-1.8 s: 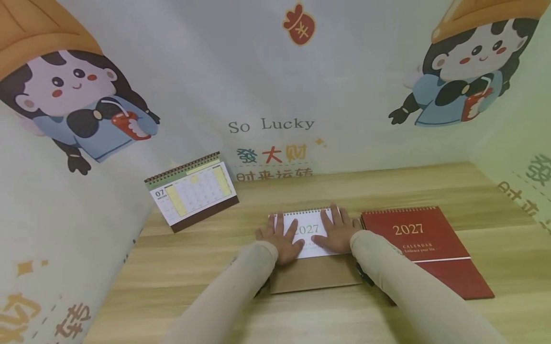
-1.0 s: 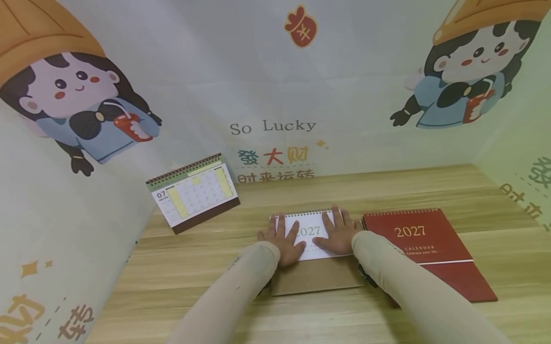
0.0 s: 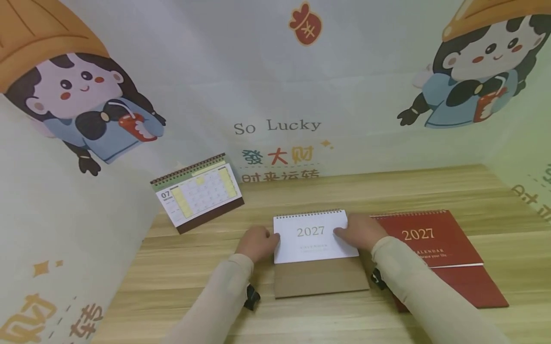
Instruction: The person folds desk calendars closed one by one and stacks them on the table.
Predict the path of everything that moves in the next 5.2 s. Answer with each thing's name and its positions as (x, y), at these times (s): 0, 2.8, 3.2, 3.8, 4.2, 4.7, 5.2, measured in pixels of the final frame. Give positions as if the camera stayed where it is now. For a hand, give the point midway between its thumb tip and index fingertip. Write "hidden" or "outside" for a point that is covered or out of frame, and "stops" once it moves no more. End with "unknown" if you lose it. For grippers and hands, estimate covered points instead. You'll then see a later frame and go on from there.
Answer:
white 2027 desk calendar with tan base: (317, 252) (431, 254) stops
left hand: (267, 236) (375, 243) (362, 237) (288, 216) (265, 232) (218, 235) (173, 214)

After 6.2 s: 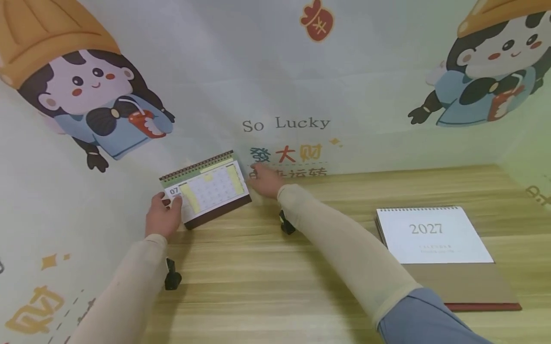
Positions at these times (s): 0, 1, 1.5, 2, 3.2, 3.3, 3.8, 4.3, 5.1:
brown 2027 desk calendar: (207, 189) (209, 191) (212, 193) (215, 195) (218, 197) stops
left hand: (171, 191) (181, 198) (187, 197) (188, 196) (190, 192) (189, 192) (189, 190) (192, 188) (193, 187)
right hand: (245, 172) (236, 175) (239, 183) (241, 187) (243, 191) (243, 192) (242, 197) (242, 199) (241, 201)

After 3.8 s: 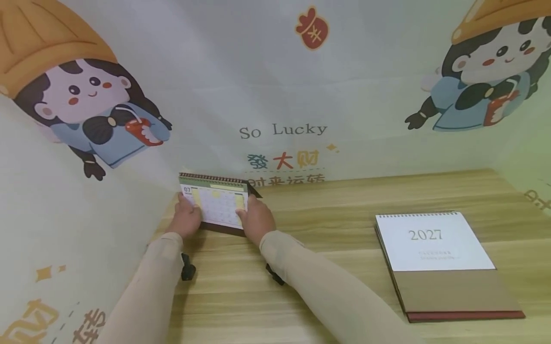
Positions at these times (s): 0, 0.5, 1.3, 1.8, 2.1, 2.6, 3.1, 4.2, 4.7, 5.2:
left hand: (186, 196) (189, 195) (190, 194) (192, 191) stops
right hand: (239, 203) (239, 205) (239, 207) (239, 210) (239, 210) (242, 206) (247, 199) (233, 183) (231, 186) (227, 185)

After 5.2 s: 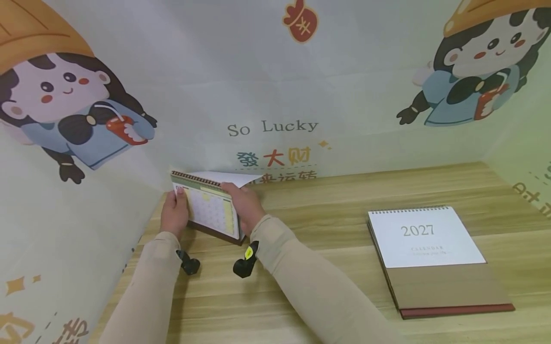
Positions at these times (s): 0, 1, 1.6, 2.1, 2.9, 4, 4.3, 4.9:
left hand: (182, 189) (181, 190) (180, 192) (181, 193) (182, 194) (160, 160) (147, 162) (155, 175)
right hand: (217, 185) (218, 188) (217, 189) (219, 188) (218, 188) (219, 191) (222, 196) (217, 186)

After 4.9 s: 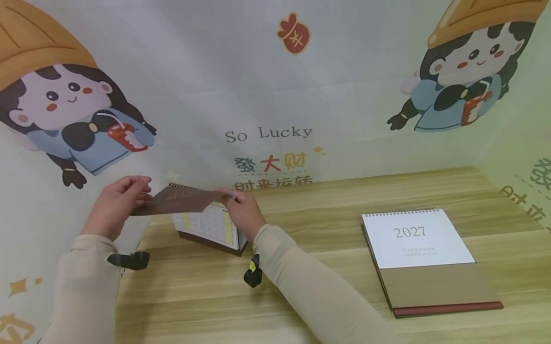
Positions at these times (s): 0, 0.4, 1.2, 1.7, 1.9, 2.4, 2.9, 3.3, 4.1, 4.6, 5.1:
brown 2027 desk calendar: (204, 216) (202, 217) (207, 219) (209, 219) (210, 219) (210, 220) (209, 220) (210, 220) (208, 217) (201, 198) (221, 201)
left hand: (155, 179) (172, 192) (182, 182) (182, 182) (181, 182) (182, 183) (182, 183) (182, 183) (177, 178) (168, 178) (192, 196)
right hand: (215, 190) (218, 191) (221, 194) (220, 197) (220, 197) (216, 195) (219, 201) (219, 201) (220, 198) (217, 182) (240, 170)

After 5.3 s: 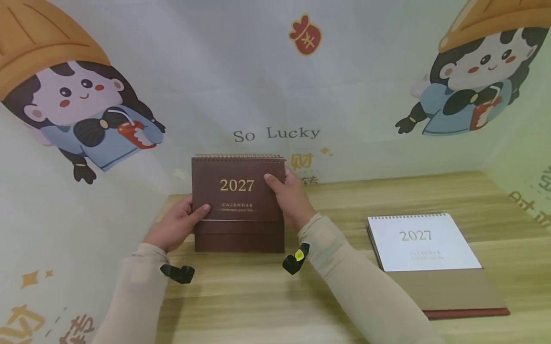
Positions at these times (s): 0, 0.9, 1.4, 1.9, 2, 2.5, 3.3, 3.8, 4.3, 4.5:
brown 2027 desk calendar: (238, 204) (284, 227) (307, 248) (314, 255) stops
left hand: (211, 198) (246, 215) (268, 236) (270, 245) (271, 247) (279, 229) unknown
right hand: (261, 168) (302, 204) (322, 222) (329, 231) (330, 231) (318, 222) (308, 235) (307, 235) unknown

